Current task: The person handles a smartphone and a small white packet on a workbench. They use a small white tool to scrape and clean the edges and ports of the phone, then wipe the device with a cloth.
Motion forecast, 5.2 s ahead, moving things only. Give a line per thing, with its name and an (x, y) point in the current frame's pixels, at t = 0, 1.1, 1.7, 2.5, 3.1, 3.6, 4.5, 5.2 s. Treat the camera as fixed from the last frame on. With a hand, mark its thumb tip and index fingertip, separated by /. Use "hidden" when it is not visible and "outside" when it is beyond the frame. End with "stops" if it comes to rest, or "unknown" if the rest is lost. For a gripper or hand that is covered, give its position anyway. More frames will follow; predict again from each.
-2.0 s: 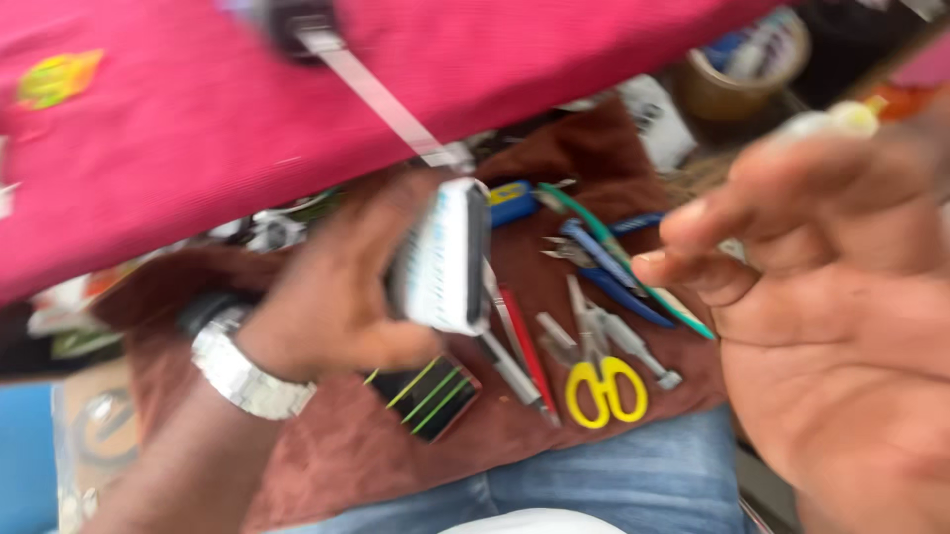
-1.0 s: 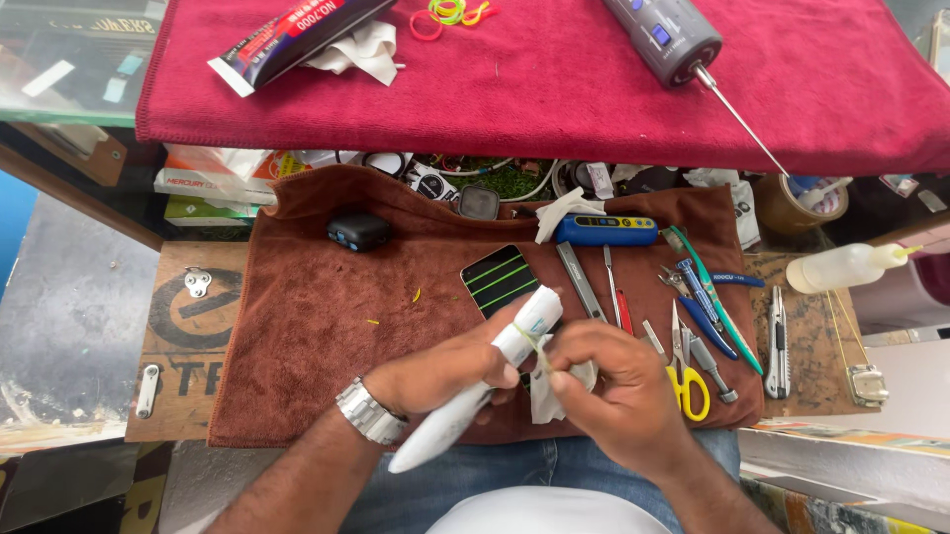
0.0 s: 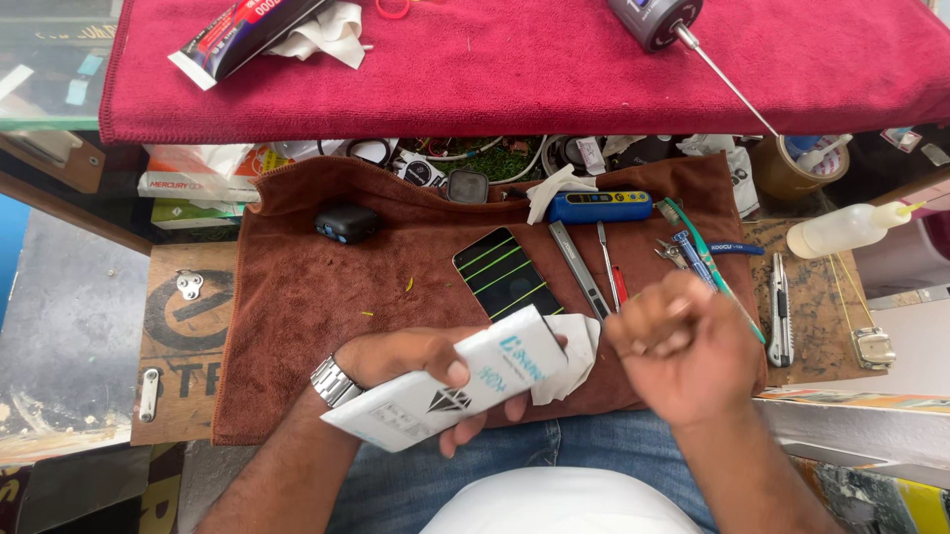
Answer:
white packet with diamond logo: (448, 386) (419, 293) (417, 289) (455, 333) (454, 336) (505, 319) (480, 325) (471, 331)
phone wrapped in green rubber bands: (506, 282) (506, 282) (526, 285) (666, 253) stops
left hand: (463, 371)/(534, 365) (403, 248)/(450, 250) (394, 240)/(445, 242) (416, 301)/(508, 269) (437, 337)/(504, 237) (528, 363)/(514, 254) (539, 367)/(526, 281) (527, 368)/(518, 286)
right hand: (708, 292)/(691, 320) (609, 227)/(616, 205) (532, 345)/(563, 252) (640, 292)/(611, 264) (576, 306)/(563, 290) (561, 324)/(549, 309) (560, 298)/(547, 308) (543, 312)/(538, 320)

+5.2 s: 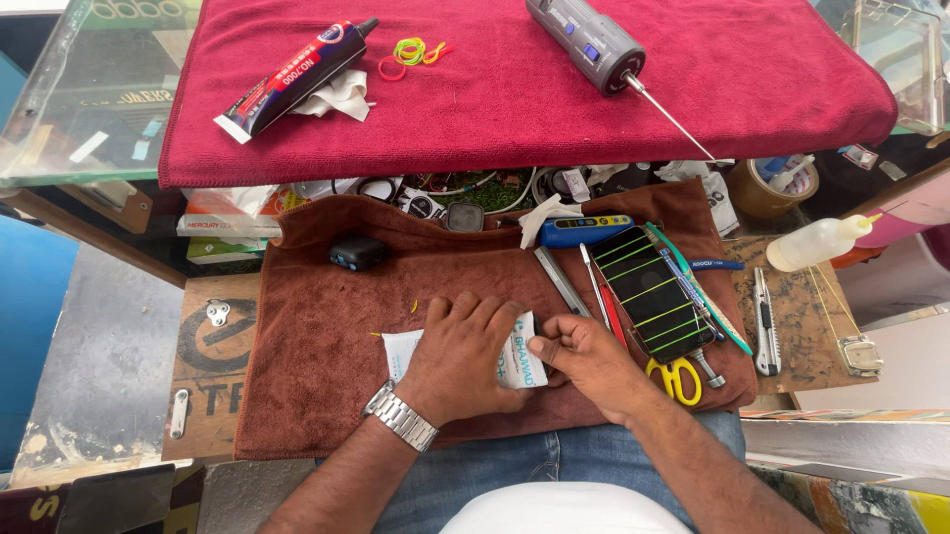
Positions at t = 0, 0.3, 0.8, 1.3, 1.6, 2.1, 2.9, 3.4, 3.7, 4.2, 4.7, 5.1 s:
white packet with diamond logo: (465, 355) (477, 354) (485, 334) (478, 329) (393, 332) (340, 341) (329, 348) stops
black smartphone: hidden hidden hidden (567, 332) (526, 331) (501, 351) (496, 355) (496, 355) (496, 355) (508, 355) (481, 350) (455, 324)
phone wrapped in green rubber bands: (652, 294) (652, 294) (652, 294) (652, 294) (652, 294) (652, 294) (652, 294) (652, 294) (652, 294) (657, 265) (640, 221) (626, 183)
left hand: (515, 392)/(510, 314) (483, 403)/(470, 317) (410, 306)/(428, 315) (402, 296)/(390, 329) (315, 302)/(309, 326) (280, 306)/(249, 302) (498, 371)/(531, 331) (526, 377)/(520, 327) (514, 408)/(511, 317) (517, 406)/(511, 314) (488, 348)/(508, 314) (422, 299)/(486, 302)
right hand: (533, 341)/(528, 348) (536, 335)/(532, 345) (567, 332)/(552, 332) (569, 321)/(555, 325) (577, 316)/(565, 324) (557, 330)/(563, 321) (525, 388)/(523, 380) (550, 352)/(551, 352) (650, 266)/(681, 232) (659, 312)/(694, 252) (622, 197)/(655, 138) (624, 198)/(632, 170)

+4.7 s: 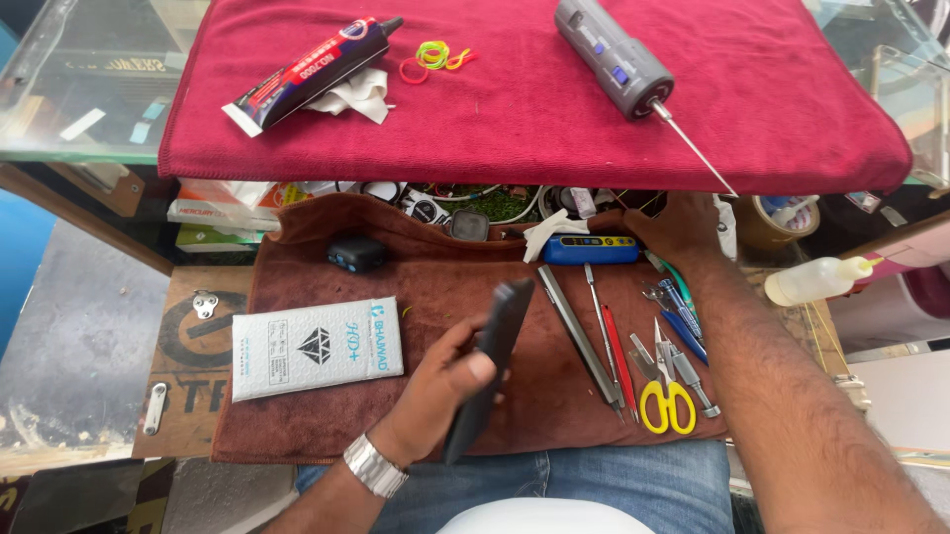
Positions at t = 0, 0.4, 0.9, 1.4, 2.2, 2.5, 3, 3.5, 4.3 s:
black smartphone: (488, 368) (459, 336) (465, 337) (475, 346) (482, 342) stops
phone wrapped in green rubber bands: (651, 241) (641, 204) (653, 206) stops
small white and metal pry tool: (643, 356) (643, 356) (645, 354) (645, 342) (591, 411) (582, 422) (584, 412) stops
left hand: (491, 363)/(511, 328) (424, 305)/(489, 313) (425, 303)/(489, 304) (433, 303)/(499, 315) (577, 434)/(568, 416) (573, 442)/(570, 426) (565, 456)/(538, 451) (444, 336)/(468, 359) (441, 328)/(417, 306)
right hand: (630, 216)/(668, 160) (635, 218)/(646, 191) (645, 373)/(656, 350) (652, 349)/(647, 335) (595, 432)/(588, 401) (585, 454)/(582, 414) (590, 435)/(583, 403) (585, 429)/(582, 401) (586, 426)/(593, 394)

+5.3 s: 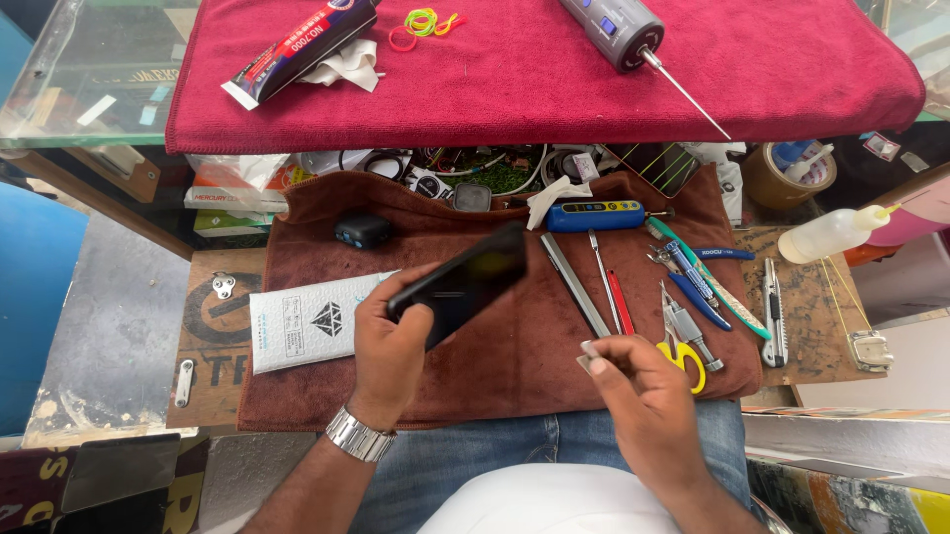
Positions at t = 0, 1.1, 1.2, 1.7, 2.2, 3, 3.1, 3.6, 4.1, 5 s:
black smartphone: (460, 288) (483, 315) (484, 316) (483, 308) (480, 309) (482, 314) (483, 314) (493, 309) (493, 311) (452, 279)
small white and metal pry tool: (589, 357) (563, 347) (563, 347) (563, 347) (563, 347) (563, 347) (563, 347) (563, 347) hidden hidden
black SIM tray: hidden (531, 315) (539, 313) (545, 318) (542, 322) (549, 320) (549, 320) (554, 320) (553, 321) hidden
small black ejector pin: hidden hidden (570, 277) (552, 295) (545, 300) (570, 271) (573, 268) (590, 249) (602, 265) (619, 289)
left hand: (424, 313)/(442, 273) (427, 324)/(439, 312) (430, 324)/(442, 312) (430, 317)/(440, 305) (431, 318)/(441, 306) (434, 322)/(443, 310) (433, 322)/(444, 309) (436, 318)/(444, 306) (438, 317)/(444, 303) (463, 300)/(421, 251)
right hand: (594, 363)/(586, 345) (548, 255)/(557, 247) (569, 281)/(570, 265) (555, 302)/(549, 286) (551, 307)/(544, 288) (545, 310)/(534, 298) (549, 311)/(538, 300) (594, 263)/(589, 249) (563, 328)/(556, 284) (508, 330)/(502, 307)

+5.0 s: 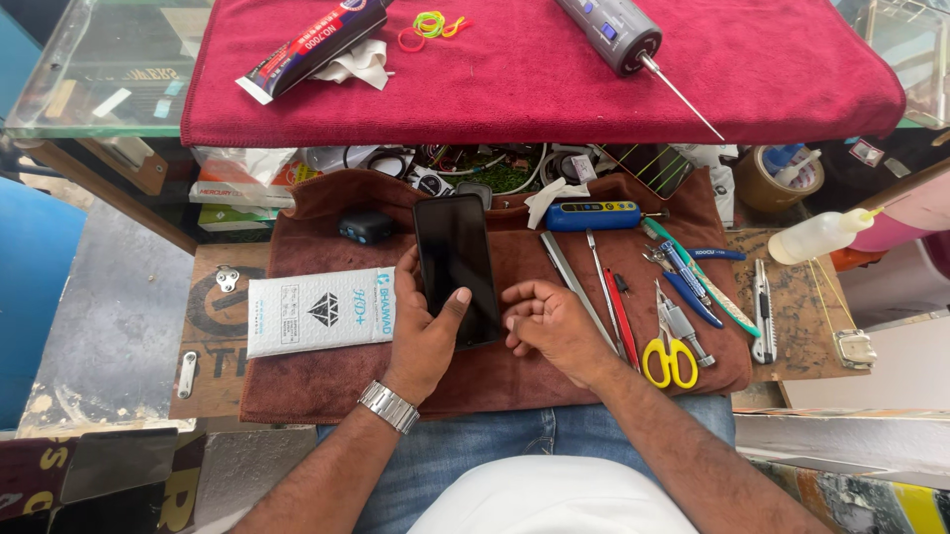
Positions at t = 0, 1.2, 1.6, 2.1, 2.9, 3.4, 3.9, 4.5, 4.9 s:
black smartphone: (457, 270) (457, 276) (455, 274) (396, 253) (449, 284) (511, 378) (515, 387) stops
small white and metal pry tool: hidden hidden hidden hidden (565, 349) (589, 323) (583, 335) stops
black SIM tray: hidden hidden hidden (470, 270) (489, 261) stops
left hand: (467, 290)/(427, 243) (462, 289)/(429, 246) (457, 290)/(426, 243) (388, 266)/(363, 231) (429, 290)/(456, 282) (523, 363)/(533, 372) (528, 384)/(541, 382) (538, 382)/(555, 354) (552, 388)/(554, 343)
right hand: (510, 321)/(504, 299) (506, 320)/(496, 303) (507, 321)/(497, 316) (503, 263)/(492, 247) (566, 357)/(574, 350) (604, 328)/(593, 310) (601, 349)/(589, 326) (595, 345)/(591, 327) (589, 344)/(597, 333)

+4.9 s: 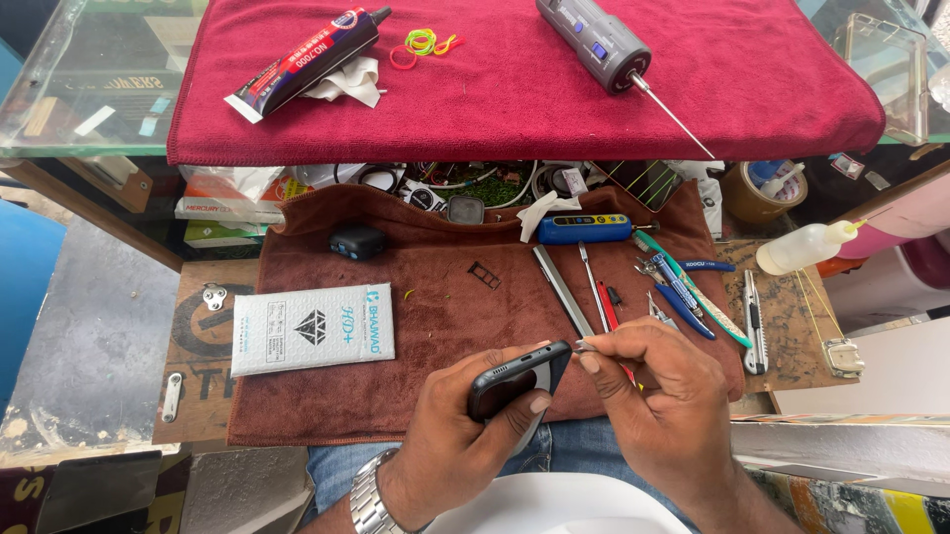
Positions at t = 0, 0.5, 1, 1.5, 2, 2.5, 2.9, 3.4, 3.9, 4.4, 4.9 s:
black smartphone: (517, 400) (517, 406) (507, 420) (510, 425) (518, 409) (517, 406) (511, 416) (512, 413) (516, 402) (507, 418) (510, 425)
small white and metal pry tool: (582, 349) (580, 352) (577, 347) (579, 352) (586, 352) (585, 355) (571, 353) (575, 358) (578, 358) (572, 368) (573, 373)
left hand: (548, 402)/(548, 355) (551, 403)/(548, 379) (529, 398)/(535, 376) (526, 397)/(538, 380) (548, 404)/(542, 385) (546, 402)/(541, 378) (524, 385)/(532, 385) (531, 391)/(537, 384) (545, 400)/(540, 380) (514, 396)/(528, 382) (502, 388)/(508, 368)
right hand: (583, 357)/(591, 345) (581, 364)/(582, 359) (587, 366)/(584, 356) (589, 372)/(583, 358) (583, 366)/(582, 357) (577, 369)/(577, 356) (582, 361)/(576, 339) (580, 369)/(576, 351) (575, 370)/(588, 363) (579, 379)/(576, 355) (584, 384)/(576, 363)

